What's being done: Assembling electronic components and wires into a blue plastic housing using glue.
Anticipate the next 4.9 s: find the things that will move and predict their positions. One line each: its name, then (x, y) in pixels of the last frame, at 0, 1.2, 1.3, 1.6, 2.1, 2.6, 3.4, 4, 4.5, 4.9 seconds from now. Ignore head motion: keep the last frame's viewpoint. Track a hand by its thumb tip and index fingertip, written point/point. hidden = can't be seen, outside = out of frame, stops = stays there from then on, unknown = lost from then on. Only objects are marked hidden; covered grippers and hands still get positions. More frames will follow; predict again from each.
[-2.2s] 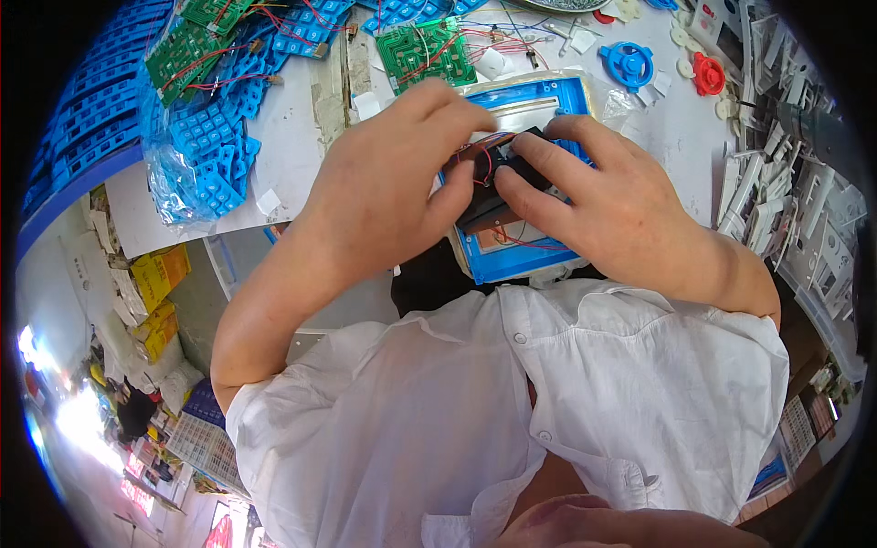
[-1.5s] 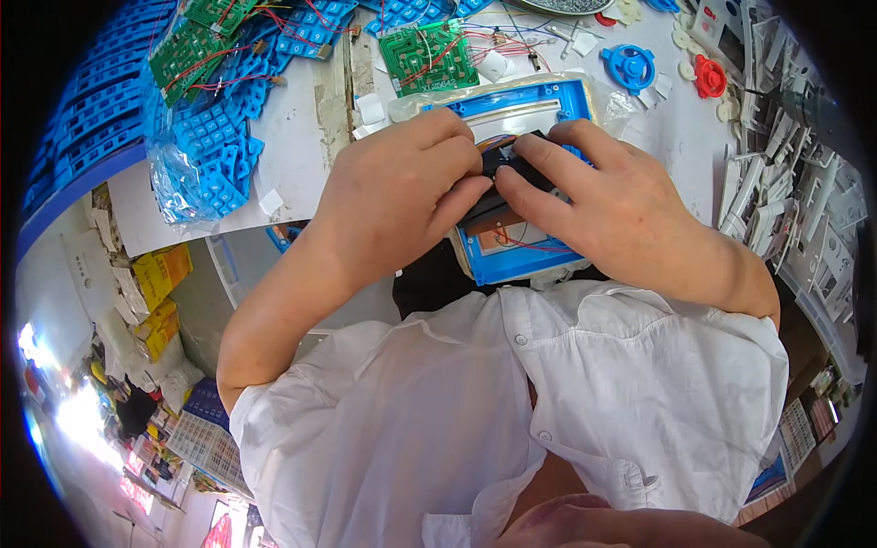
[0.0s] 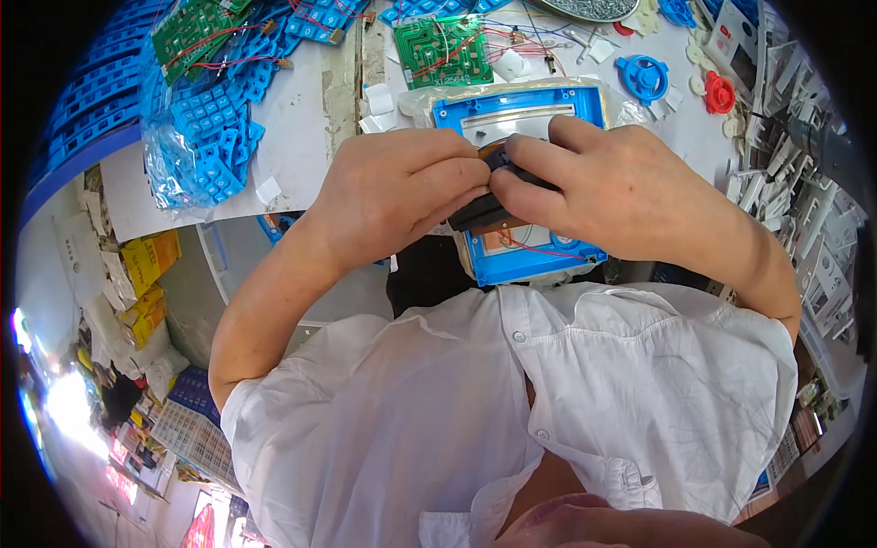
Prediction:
black plastic roller module: (496, 192) (506, 198) (506, 198) (504, 202) (501, 200) (517, 198) (510, 193) (507, 189) (527, 182) (519, 187)
gray electric screwdriver: (839, 162) (839, 162) (839, 162) (839, 162) (839, 162) (839, 162) (839, 162) hidden (782, 327) (677, 354)
left hand: (465, 189)/(478, 173) (480, 184)/(479, 179) (480, 183)/(478, 179) (483, 174)/(470, 170) (488, 168)/(475, 178) (489, 171)/(483, 176) outside outside (498, 224)/(503, 156) (503, 219)/(503, 161)
right hand: (549, 203)/(527, 182) (541, 221)/(531, 185) (539, 222)/(531, 185) (559, 219)/(521, 182) (553, 218)/(518, 179) (539, 221)/(533, 162) (534, 227)/(533, 160) unknown

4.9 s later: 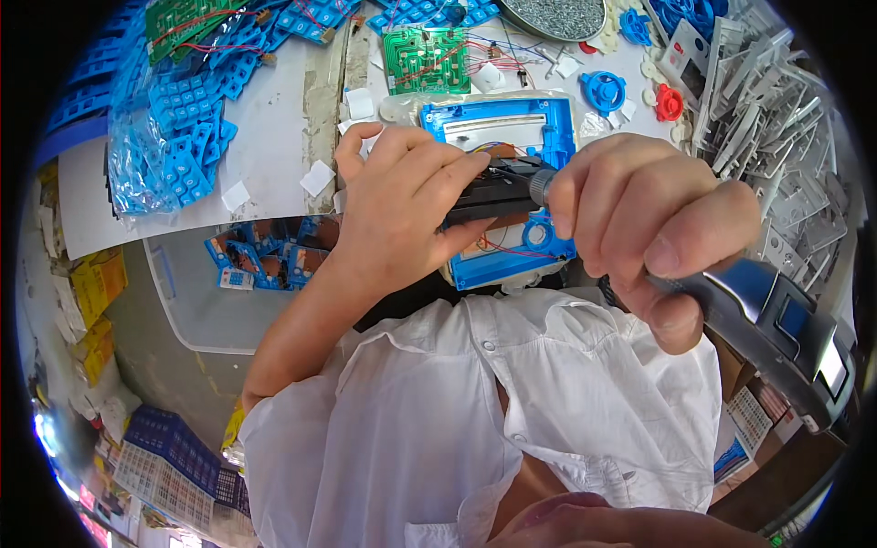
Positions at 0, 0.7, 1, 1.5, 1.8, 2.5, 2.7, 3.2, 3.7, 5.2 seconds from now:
black plastic roller module: (491, 192) (493, 192) (498, 190) (502, 188) (500, 185) (496, 127) (497, 124) (500, 134) (492, 126) (489, 128)
gray electric screwdriver: (699, 281) (674, 275) (672, 279) (664, 281) (674, 247) (841, 182) stops
left hand: (478, 222)/(484, 164) (475, 223)/(466, 177) (482, 224)/(474, 178) (482, 223)/(472, 181) (481, 216)/(473, 180) (457, 140)/(441, 96) (449, 165)/(427, 110) (447, 197)/(464, 180) (513, 205)/(533, 177) (480, 211)/(490, 192)
right hand: (662, 360)/(665, 274) (624, 358)/(627, 266) (617, 360)/(626, 267) (590, 350)/(600, 260) (624, 323)/(618, 202) (536, 162)/(519, 118) (554, 151)/(527, 98) (553, 144)/(526, 104) (545, 141)/(511, 97) (553, 152)/(527, 108)

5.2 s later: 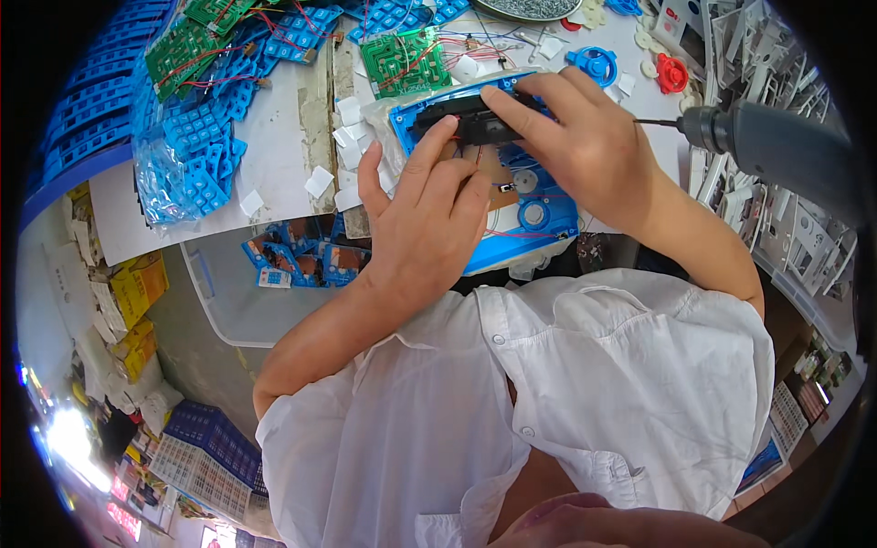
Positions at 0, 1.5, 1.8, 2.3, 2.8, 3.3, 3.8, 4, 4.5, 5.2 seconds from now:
black plastic roller module: (474, 119) (491, 98) (491, 98) (491, 98) (491, 98) (499, 97) (504, 99) (516, 106) (274, 313) hidden
blue housing with wired circuit board: (491, 178) (491, 178) (491, 178) (491, 178) (491, 178) (491, 178) (491, 178) (499, 175) (291, 328) hidden
gray electric screwdriver: (781, 148) (793, 139) (767, 105) (771, 95) (757, 197) (732, 88) (691, 47) (727, 43) hidden hidden
round blue plastic knob: (592, 66) (592, 66) (592, 66) (592, 66) (592, 66) (592, 66) (592, 66) (592, 66) (592, 66) (564, 63)
left hand: (474, 200)/(480, 181) outside outside (537, 4)/(518, 1) (510, 151)/(514, 143) (494, 130)/(484, 103) (495, 127)/(487, 99) (489, 131)/(495, 95) (277, 315)/(271, 289) (289, 290)/(287, 293)

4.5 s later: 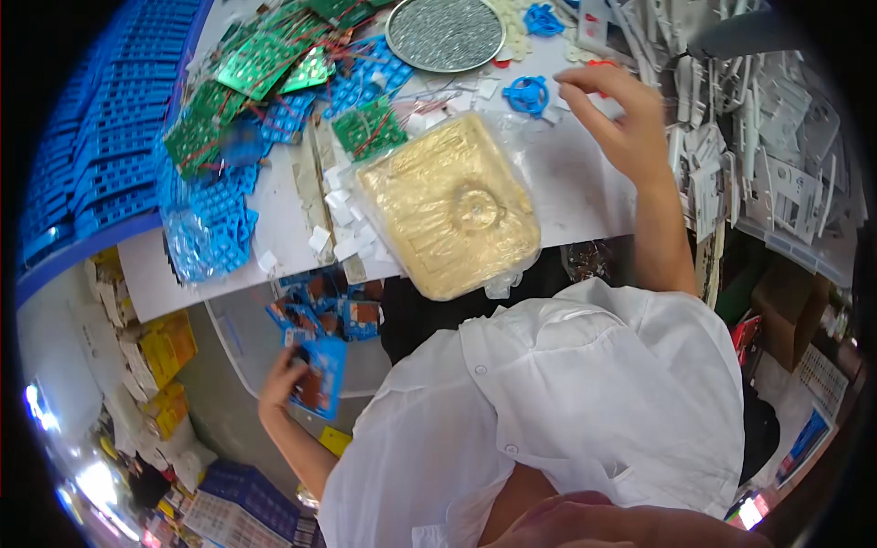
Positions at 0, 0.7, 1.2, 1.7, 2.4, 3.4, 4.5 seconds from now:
round blue plastic knob: (526, 95) (497, 100) (475, 209) (476, 207) (470, 213) (478, 210) (478, 210)
white printed faceplate: hidden hidden hidden hidden hidden (778, 89) (571, 108)
left hand: (302, 365)/(295, 343) (309, 339)/(308, 342) (464, 264)/(472, 229) (459, 263)/(467, 224) (452, 265)/(476, 232) (203, 23)/(198, 20) unknown
right hand: (574, 86)/(570, 68) (510, 123)/(508, 82) (489, 233)/(472, 198) (491, 230)/(481, 201) (653, 137)/(641, 110) (799, 107)/(797, 89) (641, 145)/(629, 72)

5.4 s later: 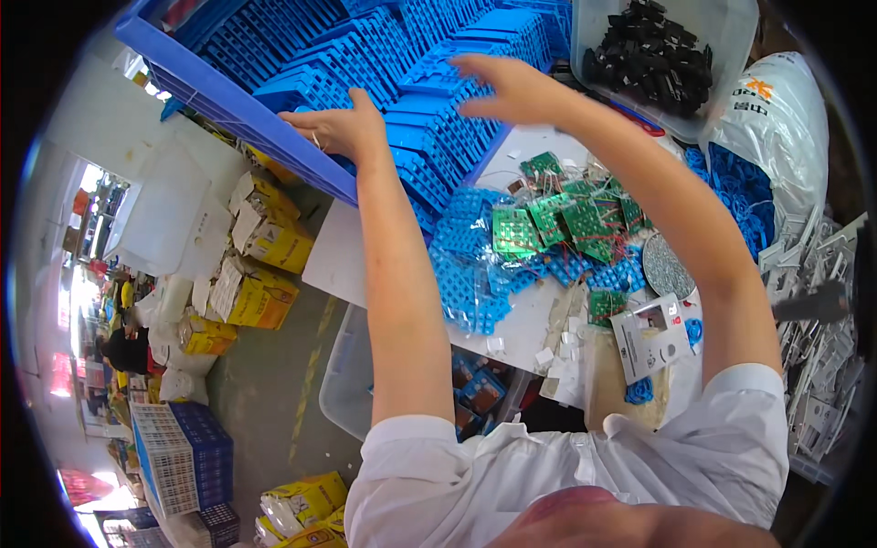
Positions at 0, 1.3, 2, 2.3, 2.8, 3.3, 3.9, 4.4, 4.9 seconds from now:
stack of blue plastic housings: (343, 66) (345, 73) (355, 54) (377, 42) (389, 28) outside (507, 20) (569, 65) (578, 117)
blue housing panel with cutouts: hidden (284, 91) (268, 94) (293, 73) (342, 150) (342, 150) hidden hidden hidden
left hand: (352, 91)/(275, 121) (341, 108)/(293, 122) (375, 87)/(316, 75) (404, 76)/(345, 53) (419, 72)/(366, 39) (458, 54)/(388, 48) (474, 116)/(485, 72) (496, 108)/(523, 83) (495, 109)/(522, 124)
right hand: (462, 111)/(449, 62) (379, 59)/(404, 27) (405, 41)/(424, 23) (418, 45)/(436, 31) (445, 42)/(468, 30) outside (568, 18)/outside (564, 43)/(557, 4) (558, 84)/(563, 71)

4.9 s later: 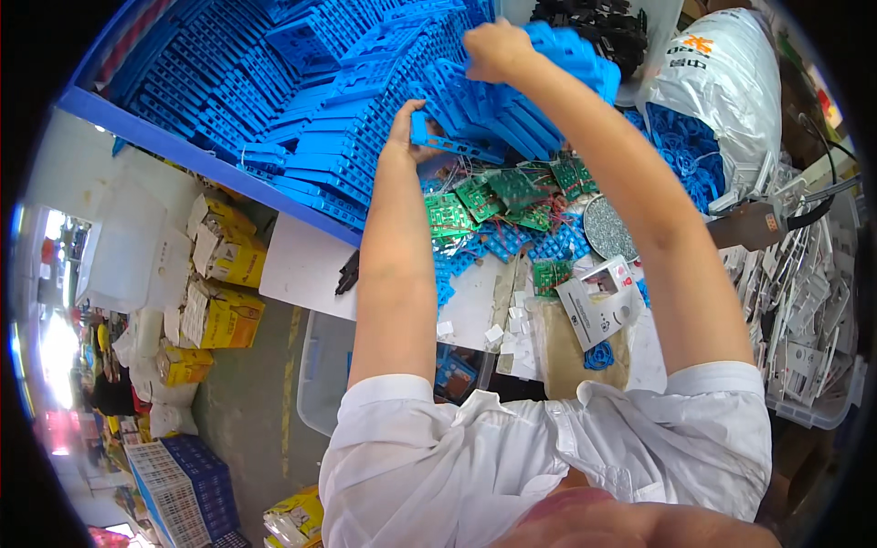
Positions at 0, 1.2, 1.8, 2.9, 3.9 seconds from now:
white printed faceplate: (602, 301) (602, 301) (602, 301) (602, 301) (590, 367)
stack of blue plastic housings: (504, 96) (530, 120) stops
blue housing panel with cutouts: hidden (433, 348) (441, 363) (544, 361) (533, 325)
left hand: (422, 100)/(451, 111) (436, 357)/(443, 364) (447, 353)/(448, 361) (538, 373)/(530, 343) (503, 330)/(519, 311)
right hand: (478, 67)/(482, 53) (595, 142)/(580, 108) (732, 275)/(724, 254) (592, 407)/(593, 358) (630, 339)/(620, 319)

